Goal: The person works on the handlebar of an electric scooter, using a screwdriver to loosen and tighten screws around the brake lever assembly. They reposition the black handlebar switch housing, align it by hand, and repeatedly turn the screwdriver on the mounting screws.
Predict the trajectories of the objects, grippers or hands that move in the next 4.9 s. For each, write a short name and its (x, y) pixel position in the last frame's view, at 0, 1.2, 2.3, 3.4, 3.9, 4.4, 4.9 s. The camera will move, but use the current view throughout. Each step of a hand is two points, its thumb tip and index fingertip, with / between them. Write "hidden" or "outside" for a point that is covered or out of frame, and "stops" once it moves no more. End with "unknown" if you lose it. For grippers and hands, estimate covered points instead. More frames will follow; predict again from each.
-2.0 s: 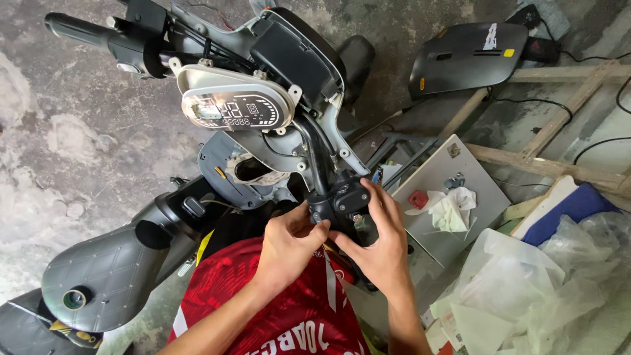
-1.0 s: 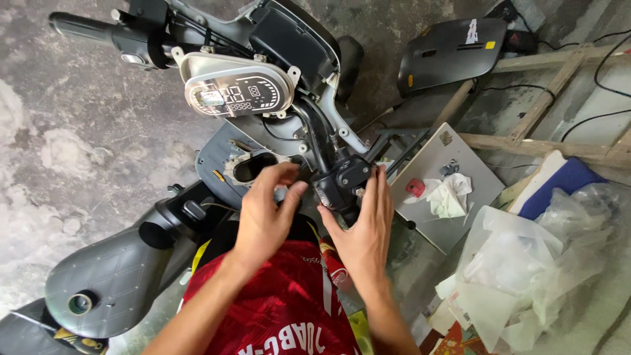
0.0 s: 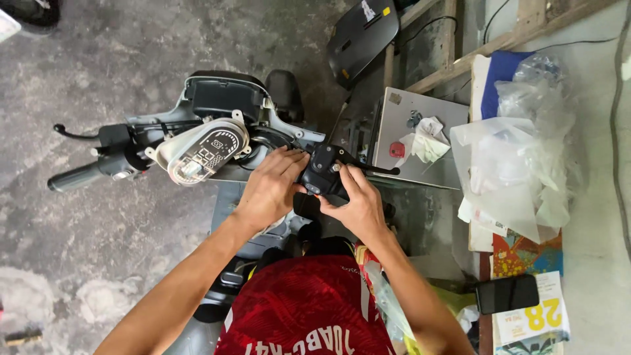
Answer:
black handlebar switch housing: (315, 182) (305, 194) (304, 202) (296, 203) (300, 205) stops
left hand: (300, 189)/(307, 156) (291, 188)/(301, 189) (300, 212)/(310, 190) (281, 214)/(306, 191) (289, 225)/(310, 184) stops
right hand: (321, 196)/(339, 162) (331, 200)/(337, 155) (333, 201)/(339, 157) stops

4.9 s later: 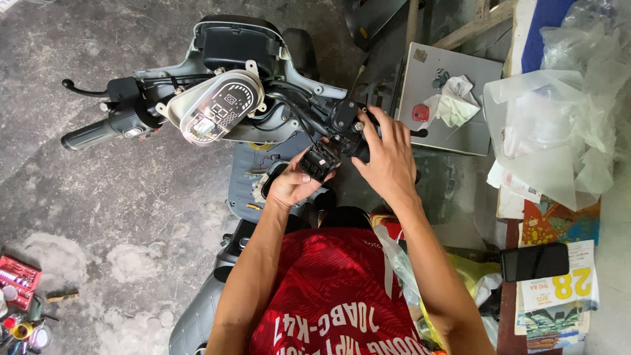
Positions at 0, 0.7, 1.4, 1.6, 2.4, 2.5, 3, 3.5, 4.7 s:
black handlebar switch housing: (318, 162) (321, 159) (327, 156) (328, 156) (334, 149) (333, 148) stops
left hand: (306, 180)/(327, 141) (312, 176)/(327, 144) (319, 172)/(328, 142) (322, 172)/(329, 142) (339, 160)/(331, 141) (338, 158)/(331, 142) (329, 147)/(329, 150) (331, 144)/(330, 148) (337, 144)/(328, 149)

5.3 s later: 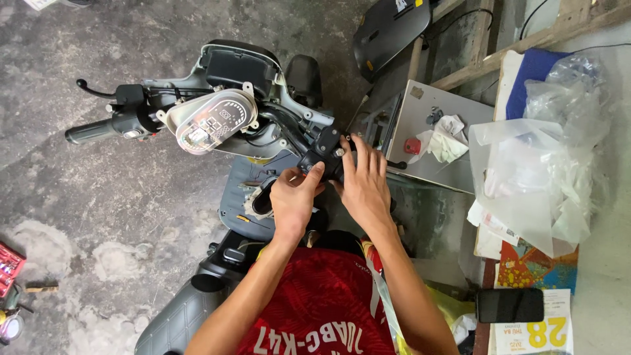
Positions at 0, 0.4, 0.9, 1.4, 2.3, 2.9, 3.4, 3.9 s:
left hand: (319, 164)/(307, 171) (320, 163)/(318, 171) (317, 162)/(318, 169) (315, 166)/(318, 162) (295, 174)/(329, 118) (296, 170)/(335, 125) (296, 172)/(328, 128) (298, 181)/(317, 129)
right hand: (334, 180)/(345, 138) (327, 185)/(344, 139) (337, 169)/(358, 127) (334, 176)/(355, 132) (321, 182)/(350, 137) (321, 187)/(352, 137) (319, 186)/(353, 139) (324, 187)/(356, 141)

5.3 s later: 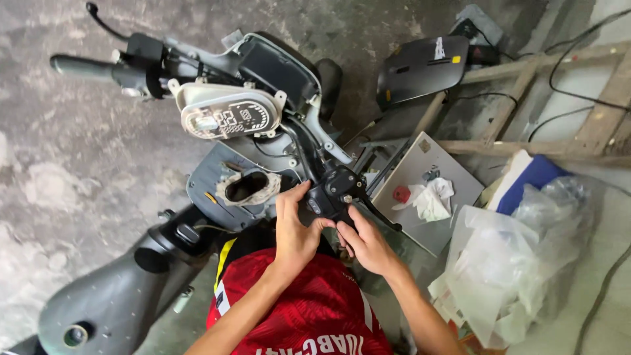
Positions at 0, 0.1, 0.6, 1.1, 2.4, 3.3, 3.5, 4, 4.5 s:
left hand: (330, 221)/(304, 184) (331, 220)/(305, 183) (329, 220)/(307, 185) (319, 214)/(310, 183) (333, 202)/(325, 191) (336, 204)/(318, 184) (334, 202)/(319, 184) (329, 201)/(321, 198) (331, 215)/(323, 198)
right hand: (340, 224)/(335, 219) (341, 223)/(337, 223) (344, 224)/(341, 224) (344, 223)/(340, 218) (364, 215)/(353, 209) (339, 212)/(361, 171) (341, 212)/(362, 172) (342, 213)/(352, 161) (337, 207)/(326, 179)

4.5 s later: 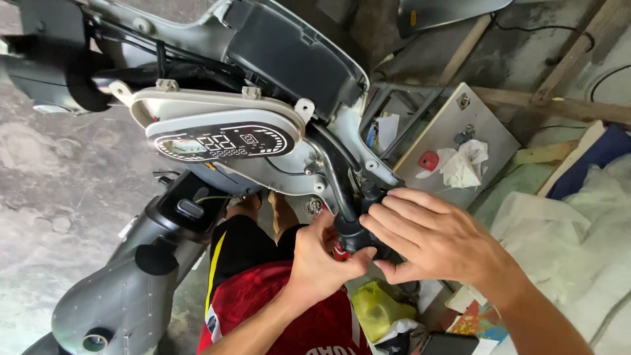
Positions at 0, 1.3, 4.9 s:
black handlebar switch housing: (355, 236) (372, 276) (334, 266)
left hand: (370, 254)/(355, 222) (361, 239)/(354, 233) (379, 262)/(363, 217)
right hand: (380, 252)/(367, 218) (428, 272)/(449, 251) outside/(334, 311)

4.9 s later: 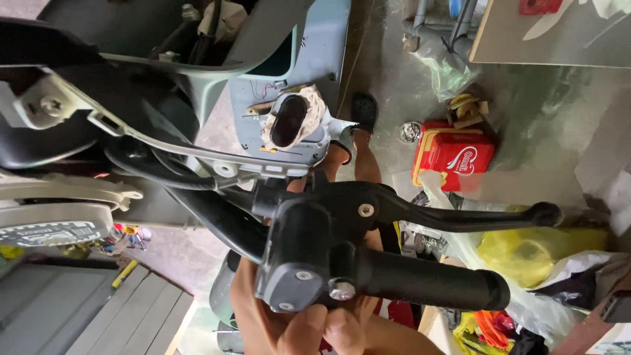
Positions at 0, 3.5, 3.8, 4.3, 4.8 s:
black handlebar switch housing: (288, 301) outside outside outside outside
scooter handlebar with dashboard display: (64, 192) outside outside outside outside
left hand: (313, 308)/(297, 219) (218, 328)/(197, 322) outside (311, 326)/(173, 322) (323, 335)/(189, 310)
right hand: outside/(345, 334) (388, 327)/outside (374, 297)/(405, 298) (352, 303)/(353, 189) (359, 335)/(379, 226)

